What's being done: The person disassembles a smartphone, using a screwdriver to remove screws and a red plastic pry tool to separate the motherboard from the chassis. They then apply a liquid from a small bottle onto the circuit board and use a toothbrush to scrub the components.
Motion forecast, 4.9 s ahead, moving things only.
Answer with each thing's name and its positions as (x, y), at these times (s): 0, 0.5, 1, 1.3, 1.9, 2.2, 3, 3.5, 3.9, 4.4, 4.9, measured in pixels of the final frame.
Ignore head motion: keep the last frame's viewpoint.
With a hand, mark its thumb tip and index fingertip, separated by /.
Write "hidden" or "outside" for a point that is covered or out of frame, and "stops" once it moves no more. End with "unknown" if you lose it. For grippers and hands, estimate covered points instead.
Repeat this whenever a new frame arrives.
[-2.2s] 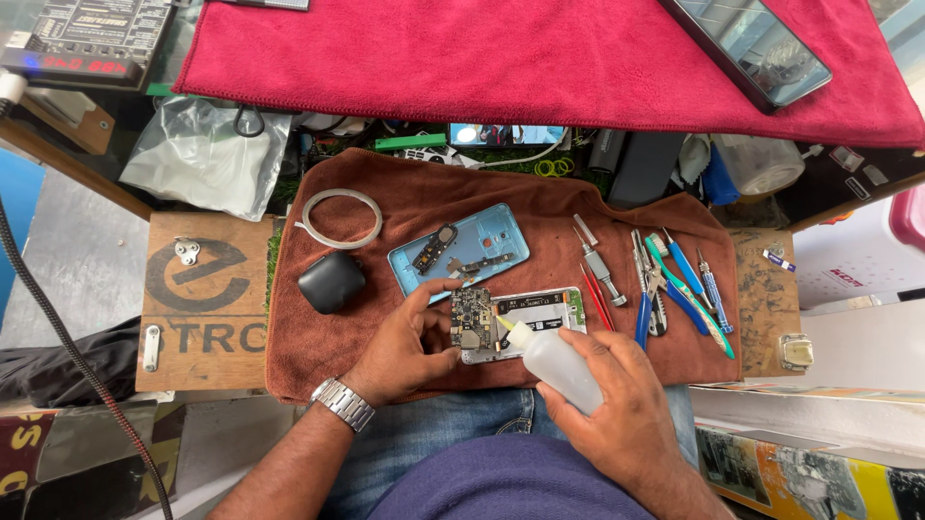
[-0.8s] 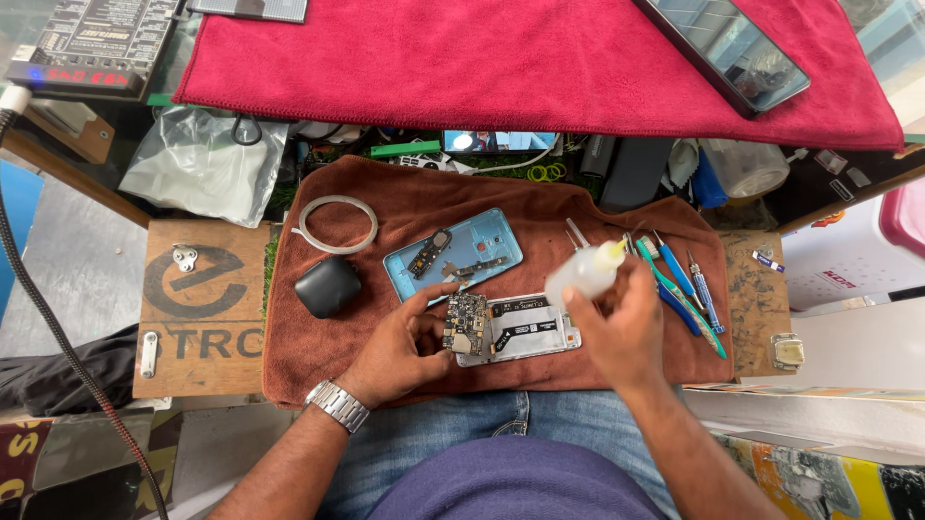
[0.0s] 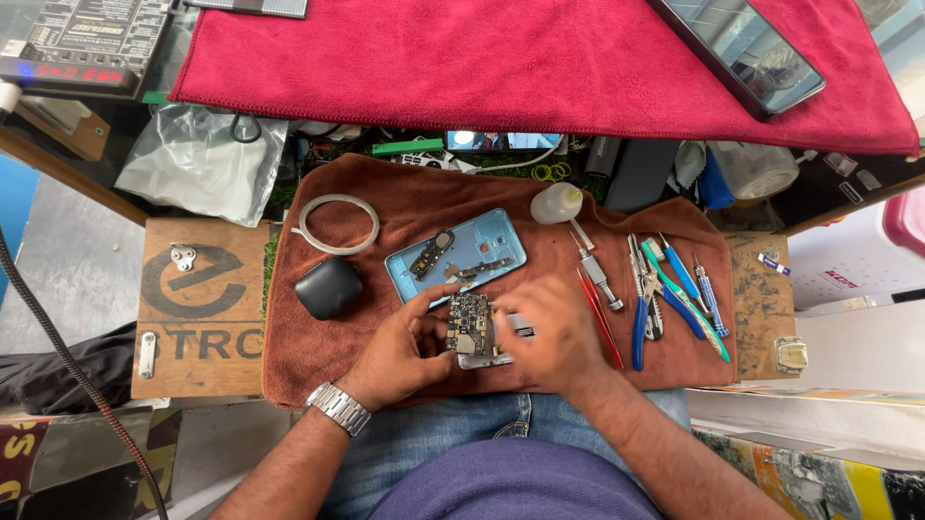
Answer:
phone motherboard: (468, 324) (458, 327) (456, 326) (457, 319) (436, 295) (436, 298) (439, 307) (449, 320) (466, 289) (445, 314) (453, 326)
left hand: (453, 364)/(458, 289) (450, 367)/(457, 294) (452, 368)/(459, 294) (453, 360)/(457, 287) (431, 331)/(416, 263) (430, 331)/(419, 263) (428, 340)/(427, 269) (426, 351)/(444, 276) (439, 325)/(429, 300) (452, 353)/(448, 281) (460, 373)/(458, 291)
right hand: (503, 313)/(508, 302) (470, 349)/(475, 343) (467, 350)/(476, 341) (473, 318)/(479, 317) (469, 350)/(480, 331) (459, 354)/(471, 345) (484, 292)/(490, 271) (482, 301)/(466, 290) (494, 301)/(487, 296) (465, 350)/(467, 335) (459, 345)/(458, 333)

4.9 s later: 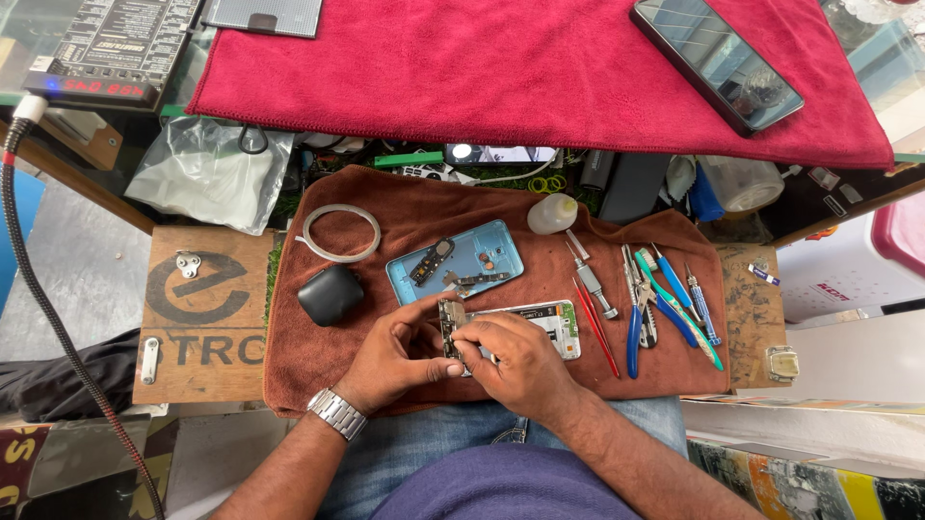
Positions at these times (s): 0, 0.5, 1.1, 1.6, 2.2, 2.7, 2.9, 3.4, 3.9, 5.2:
translucent squeeze bottle with needle tip: (552, 214) (552, 214) (552, 214) (552, 214) (552, 214) (551, 207) (550, 208) (568, 249) (582, 291) (625, 307)
phone motherboard: (452, 329) (452, 335) (449, 341) (448, 335) (429, 335) (432, 332) (432, 328) (463, 332) (463, 326) (481, 343)
left hand: (459, 375)/(457, 295) (459, 380)/(459, 304) (458, 381)/(458, 321) (452, 361)/(460, 319) (435, 342)/(450, 310) (443, 349)/(444, 319) (451, 349)/(443, 304) (441, 323)/(458, 311) (465, 367)/(458, 299) (468, 371)/(477, 319)
right hand: (458, 347)/(457, 336) (460, 332)/(460, 324) (457, 340)/(461, 333) (476, 313)/(469, 318) (551, 240)/(578, 216) (544, 226)/(565, 189) (550, 228)/(560, 191) (616, 252)/(578, 238) (617, 290)/(601, 283) (601, 324)/(669, 284)

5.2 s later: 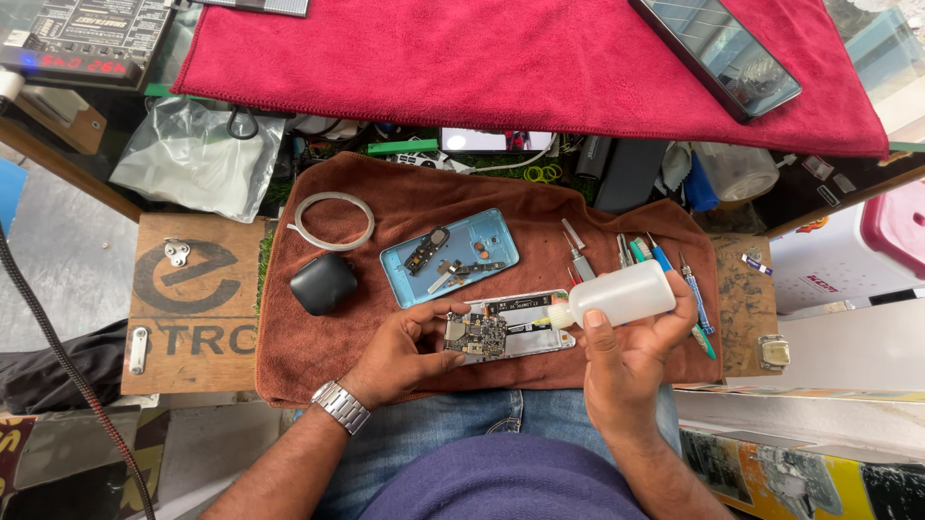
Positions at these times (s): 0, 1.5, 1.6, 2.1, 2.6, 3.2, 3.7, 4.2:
translucent squeeze bottle with needle tip: (619, 296) (601, 294) (594, 292) (569, 286) (552, 281) (553, 269) (560, 265) (571, 273)
right hand: (595, 315)/(662, 274) (575, 316)/(645, 269) (568, 315)/(637, 267) (544, 312)/(614, 258) (524, 310)/(591, 251) (524, 297)/(594, 240) (530, 291)/(603, 236) (546, 298)/(616, 244)

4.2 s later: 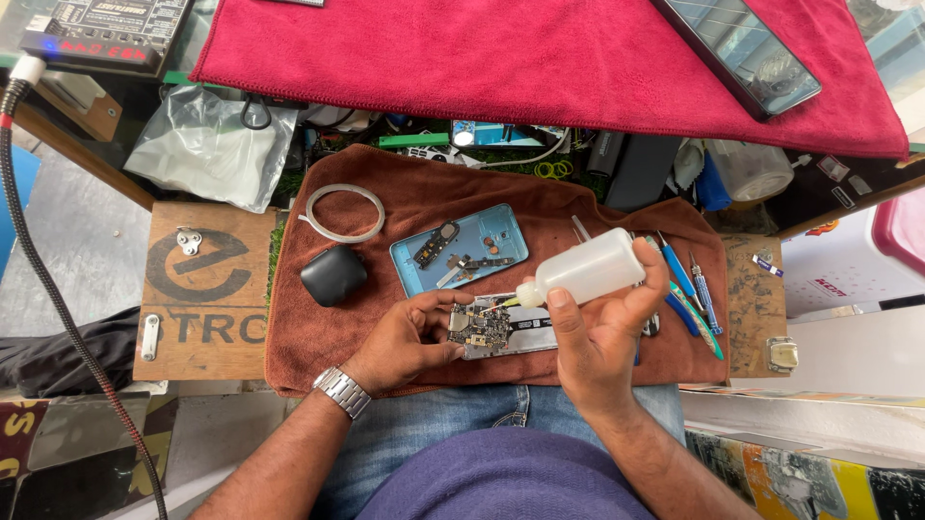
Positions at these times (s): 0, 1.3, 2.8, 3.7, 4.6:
translucent squeeze bottle with needle tip: (587, 270) (606, 292) (603, 281) (571, 281) (590, 292)
right hand: (560, 295)/(633, 242) (590, 302)/(641, 269) (579, 295)/(638, 258) (550, 299)/(602, 255) (569, 307)/(620, 267)

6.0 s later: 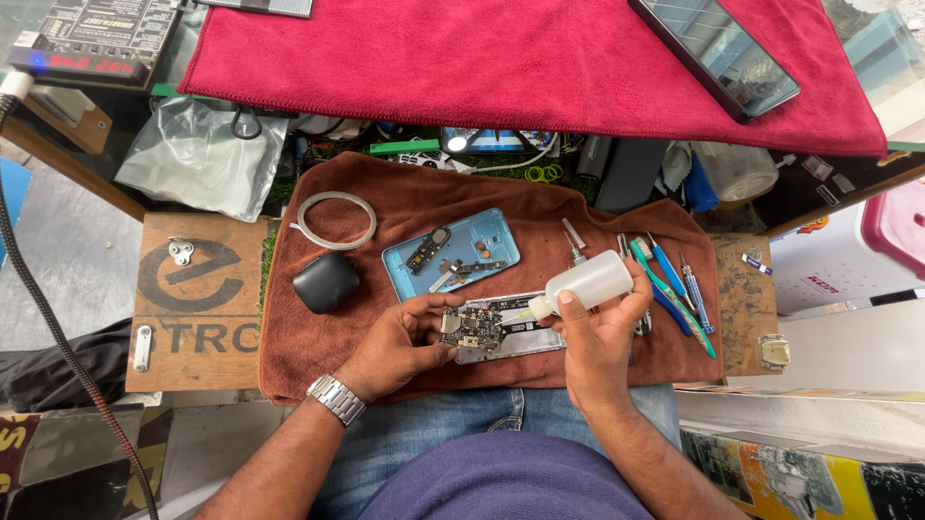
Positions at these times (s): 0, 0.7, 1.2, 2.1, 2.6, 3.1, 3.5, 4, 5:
translucent squeeze bottle with needle tip: (587, 285) (578, 270) (585, 274) (558, 267) (559, 266) (576, 267) (590, 241) outside (522, 8)
right hand: (566, 296)/(618, 260) (555, 283)/(610, 246) (565, 286)/(618, 251) (540, 277)/(585, 243) (540, 276)/(588, 242) (567, 271)/(599, 250) (622, 249)/(622, 214) (655, 2)/(714, 4) (520, 37)/outside

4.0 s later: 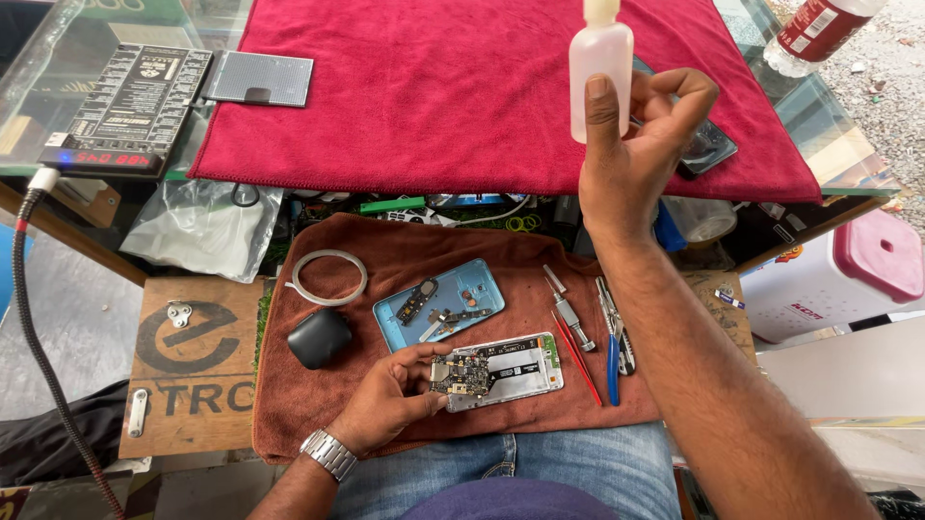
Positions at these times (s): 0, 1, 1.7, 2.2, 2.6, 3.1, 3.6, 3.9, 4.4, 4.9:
translucent squeeze bottle with needle tip: (600, 75) (489, 88) (550, 78) stops
phone motherboard: (460, 374) (456, 374) (458, 373) (457, 372) (457, 369) (459, 370) (464, 360) (498, 375) (546, 370) (556, 398)
metal utility knife: (614, 325) (614, 325) (614, 325) (614, 325) (608, 294) (570, 401) (534, 419) (592, 426) (667, 443) (642, 431)
left hand: (446, 402)/(454, 351) (441, 401)/(451, 350) (443, 400)/(453, 351) (442, 401)/(452, 350) (443, 398)/(450, 348) (443, 398)/(451, 347) (456, 393)/(450, 335) (498, 420)/(480, 353) (549, 417)/(527, 347) (552, 444)/(540, 372)
right hand: (598, 88)/(650, 86) (489, 115)/(499, 51) (540, 116)/(600, 55) (591, 306)/(604, 283) (596, 274)/(604, 269) (580, 343)/(561, 350) (545, 437)/(518, 410) (587, 415)/(564, 422) (580, 432)/(600, 374) (564, 459)/(585, 354)

